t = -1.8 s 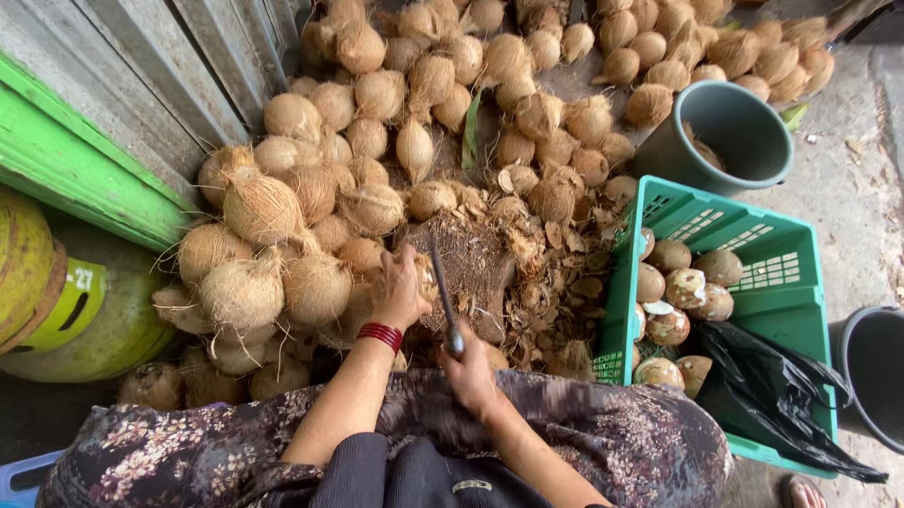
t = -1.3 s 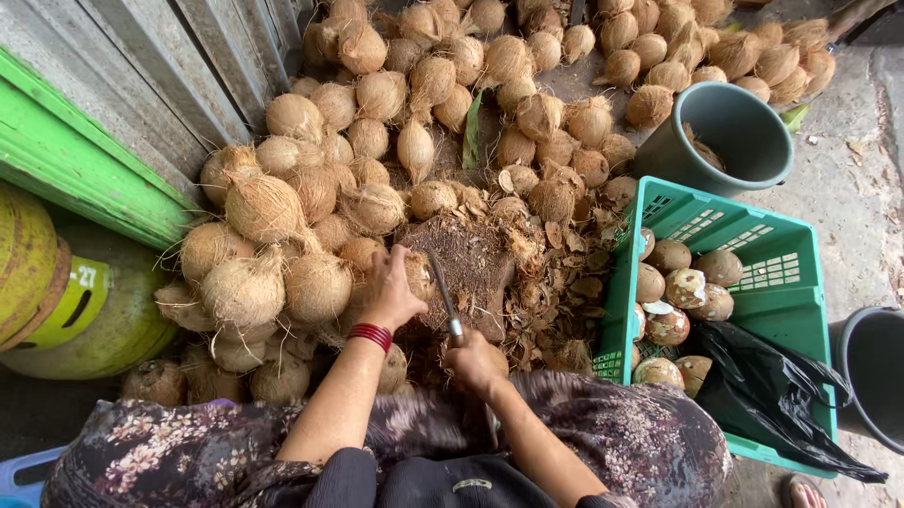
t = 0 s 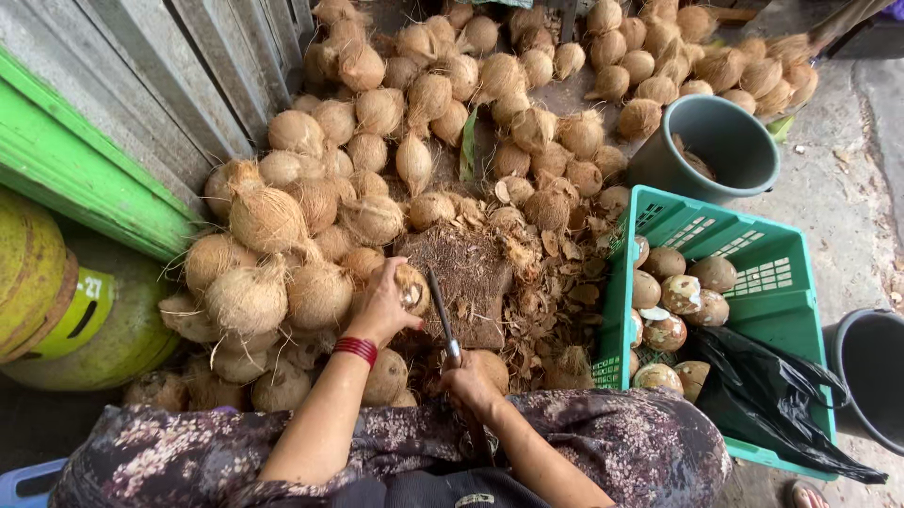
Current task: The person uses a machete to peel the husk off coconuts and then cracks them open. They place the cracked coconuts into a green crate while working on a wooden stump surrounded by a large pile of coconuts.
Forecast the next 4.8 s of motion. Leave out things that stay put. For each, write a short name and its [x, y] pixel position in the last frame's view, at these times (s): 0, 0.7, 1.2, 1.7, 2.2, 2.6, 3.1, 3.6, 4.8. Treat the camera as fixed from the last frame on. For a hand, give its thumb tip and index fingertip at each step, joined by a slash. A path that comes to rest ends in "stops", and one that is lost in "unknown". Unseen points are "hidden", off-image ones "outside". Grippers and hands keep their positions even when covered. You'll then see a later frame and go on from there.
machete: [448, 336] [455, 302] [477, 306] [431, 316] [452, 302] [464, 306] [460, 305] [452, 304] [443, 324]
right hand: [442, 377]/[448, 369] [447, 361]/[454, 359] [451, 358]/[456, 353] [437, 366]/[436, 357] [445, 360]/[456, 355] [454, 353]/[461, 351] [444, 360]/[455, 357] [445, 367]/[453, 361] [438, 363]/[444, 356]

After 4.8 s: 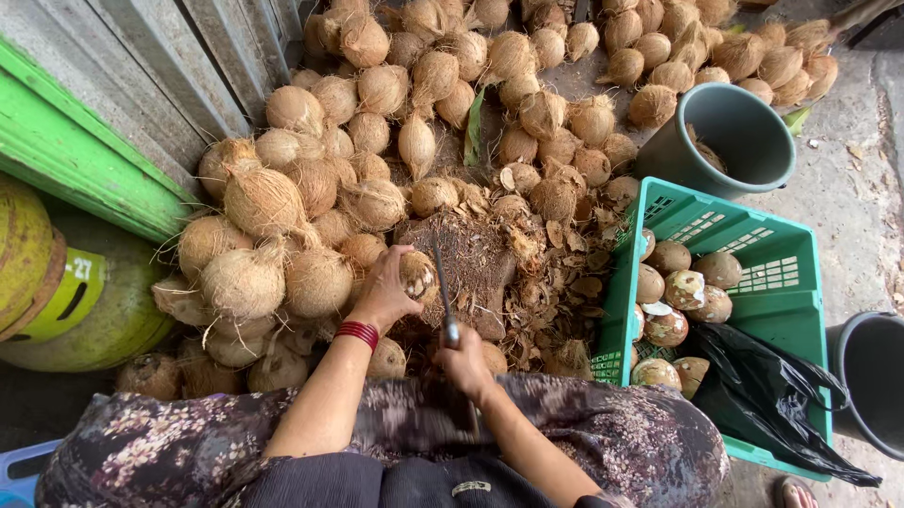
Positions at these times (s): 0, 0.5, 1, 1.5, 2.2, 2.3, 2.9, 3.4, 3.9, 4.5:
machete: [446, 310] [454, 296] [460, 291] [452, 294] [457, 299] [463, 297] [457, 282] [459, 277] [478, 275] [452, 313]
left hand: [422, 312]/[412, 250] [429, 309]/[408, 250] [424, 306]/[406, 249] [435, 288]/[408, 235] [422, 301]/[416, 247] [419, 298]/[415, 242] [423, 296]/[417, 243] [415, 303]/[405, 247] [419, 302]/[409, 248] [429, 310]/[399, 245]
right hand: [441, 350]/[446, 342] [442, 349]/[449, 347] [444, 341]/[449, 338] [445, 342]/[454, 336] [443, 347]/[445, 327] [451, 339]/[454, 333] [445, 337]/[451, 332] [440, 335]/[447, 336] [444, 331]/[449, 329] [440, 358]/[449, 351]

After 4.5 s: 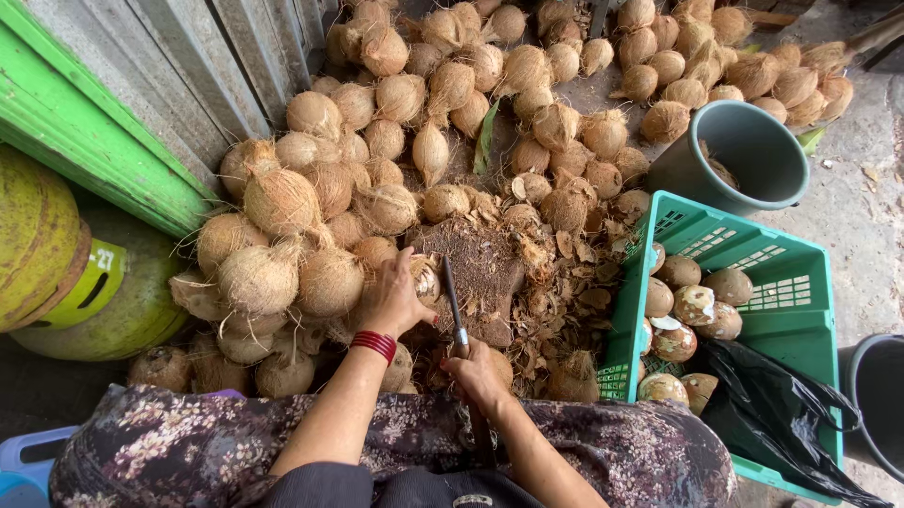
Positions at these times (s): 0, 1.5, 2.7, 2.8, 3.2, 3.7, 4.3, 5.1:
machete: [458, 322] [461, 285] [471, 311] [470, 308] [462, 305] [459, 308] [469, 288] [479, 284]
left hand: [435, 318]/[407, 252] [433, 301]/[414, 256] [416, 306]/[417, 249] [416, 308]/[422, 252] [418, 302]/[428, 259] [422, 301]/[431, 260] [422, 313]/[424, 259] [428, 309]/[423, 259]
right hand: [444, 366]/[454, 360] [456, 343]/[462, 338] [452, 353]/[456, 347] [457, 347]/[464, 342] [445, 346]/[453, 339] [443, 355]/[450, 352] [449, 342]/[455, 339] [459, 334]/[469, 331]

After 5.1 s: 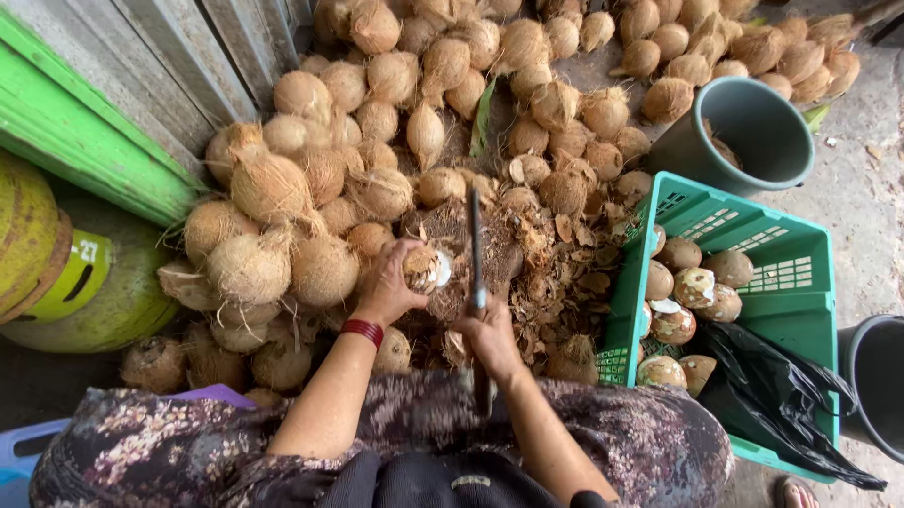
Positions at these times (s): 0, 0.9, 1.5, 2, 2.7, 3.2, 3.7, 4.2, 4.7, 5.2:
machete: [476, 275] [459, 294] [463, 297] [481, 286] [478, 293] [487, 286] [520, 270] [420, 309] [437, 303] [461, 295]
partly peeled coconut: [422, 268] [182, 260] outside [341, 234] [385, 208] stops
small round coconut piece with white flesh: [442, 268] [442, 268] [442, 268] [442, 268] [442, 268] [406, 248] [354, 247] [365, 248] stops
left hand: [425, 301]/[419, 251] [116, 318]/[190, 242] [1, 504]/outside [369, 254]/[299, 219] [433, 259]/[428, 244] [405, 247]/[393, 242] [355, 254]/[330, 247] [364, 251]/[344, 245] stops
right hand: [457, 326]/[466, 323] [470, 346]/[470, 338] [472, 349]/[473, 336] [473, 337]/[476, 330] [469, 338]/[473, 329] [481, 327]/[480, 326] [509, 306]/[510, 307] [443, 345]/[445, 337] [457, 344]/[459, 333] [473, 338]/[475, 328]

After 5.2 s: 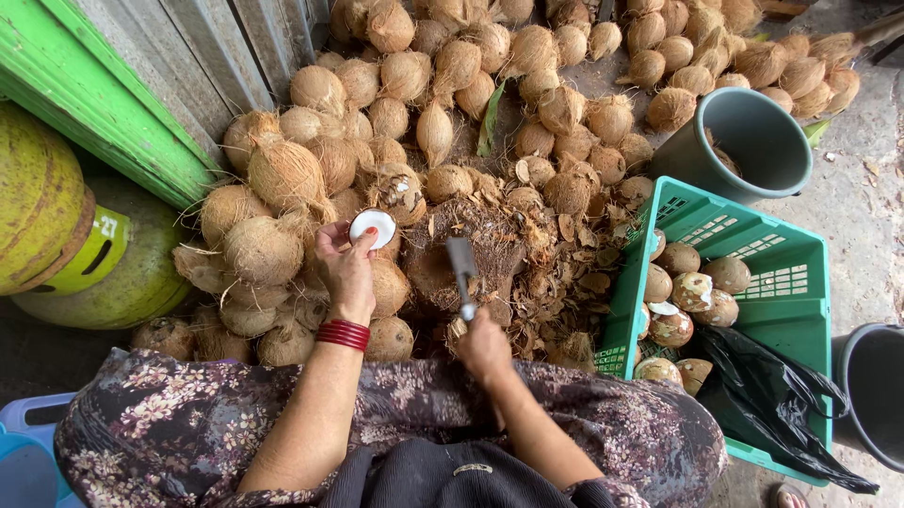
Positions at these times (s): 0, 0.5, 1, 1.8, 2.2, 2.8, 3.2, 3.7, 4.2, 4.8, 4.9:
machete: [463, 286] [485, 280] [480, 270] [401, 308] [439, 288] [461, 293] [455, 298] [463, 290] [469, 286] [474, 285] [483, 279]
small round coconut piece with white flesh: [371, 229] [374, 228] [371, 229] [380, 228] [390, 230] [425, 247] [427, 258] [439, 264] [448, 260] stops
left hand: [371, 230]/[348, 224] [374, 231]/[352, 226] [370, 234]/[351, 228] [377, 237]/[360, 230] [386, 239]/[373, 230] [421, 255]/[425, 232] [433, 286]/[416, 254] [441, 274]/[439, 267] [446, 270]/[439, 265] [432, 273]/[432, 263] [435, 274]/[435, 265]
right hand: [473, 330]/[476, 320] [479, 315]/[487, 318] [479, 314]/[478, 309] [415, 363]/[411, 349] [454, 332]/[451, 316] [451, 344]/[456, 331] [447, 347]/[455, 336] [456, 339]/[462, 328] [461, 327]/[464, 321] [464, 331]/[472, 323] [469, 323]/[479, 320]

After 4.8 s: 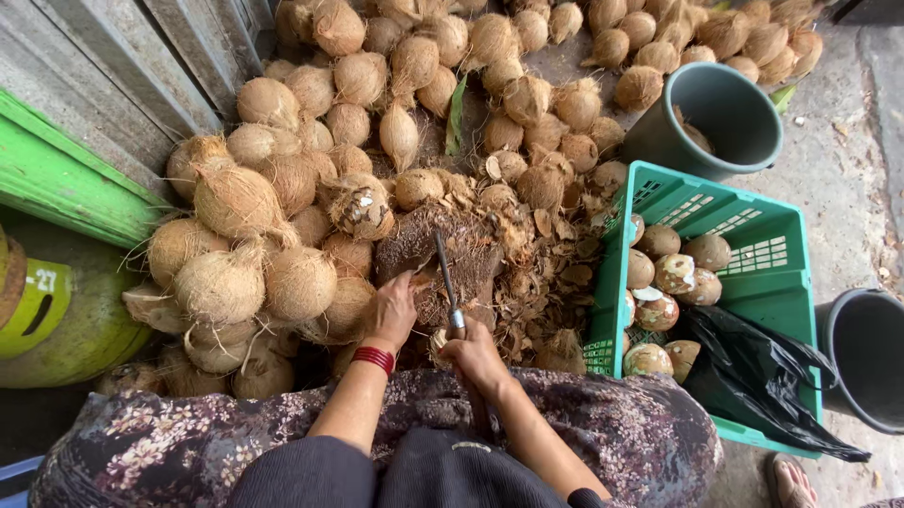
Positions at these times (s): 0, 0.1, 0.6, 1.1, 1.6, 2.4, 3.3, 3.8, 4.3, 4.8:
machete: [451, 299] [458, 292] [457, 303] [447, 307] [446, 311] [441, 315] [451, 310] [476, 300] [453, 299] [460, 284]
partly peeled coconut: [360, 206] [360, 206] [360, 206] [360, 206] [360, 206] [359, 213] [401, 256] [397, 258] [414, 279] [416, 271]
small round coconut piece with white flesh: [422, 277] [427, 277] [411, 235] [411, 235] [432, 261] hidden hidden [399, 265] hidden hidden
left hand: [409, 287]/[408, 277] [412, 288]/[411, 278] [389, 290]/[394, 274] [402, 257]/[398, 243] [441, 270]/[430, 271] [390, 230]/[385, 179] [428, 284]/[388, 234] [423, 284]/[383, 251] [428, 307]/[405, 259] [430, 300]/[408, 252]
right hand: [445, 348]/[452, 338] [449, 339]/[458, 336] [447, 357]/[454, 346] [443, 358]/[451, 343] [426, 348]/[432, 337] [434, 357]/[441, 341] [436, 353]/[441, 341] [457, 337]/[461, 332] [446, 346]/[452, 334] [452, 329]/[457, 322]

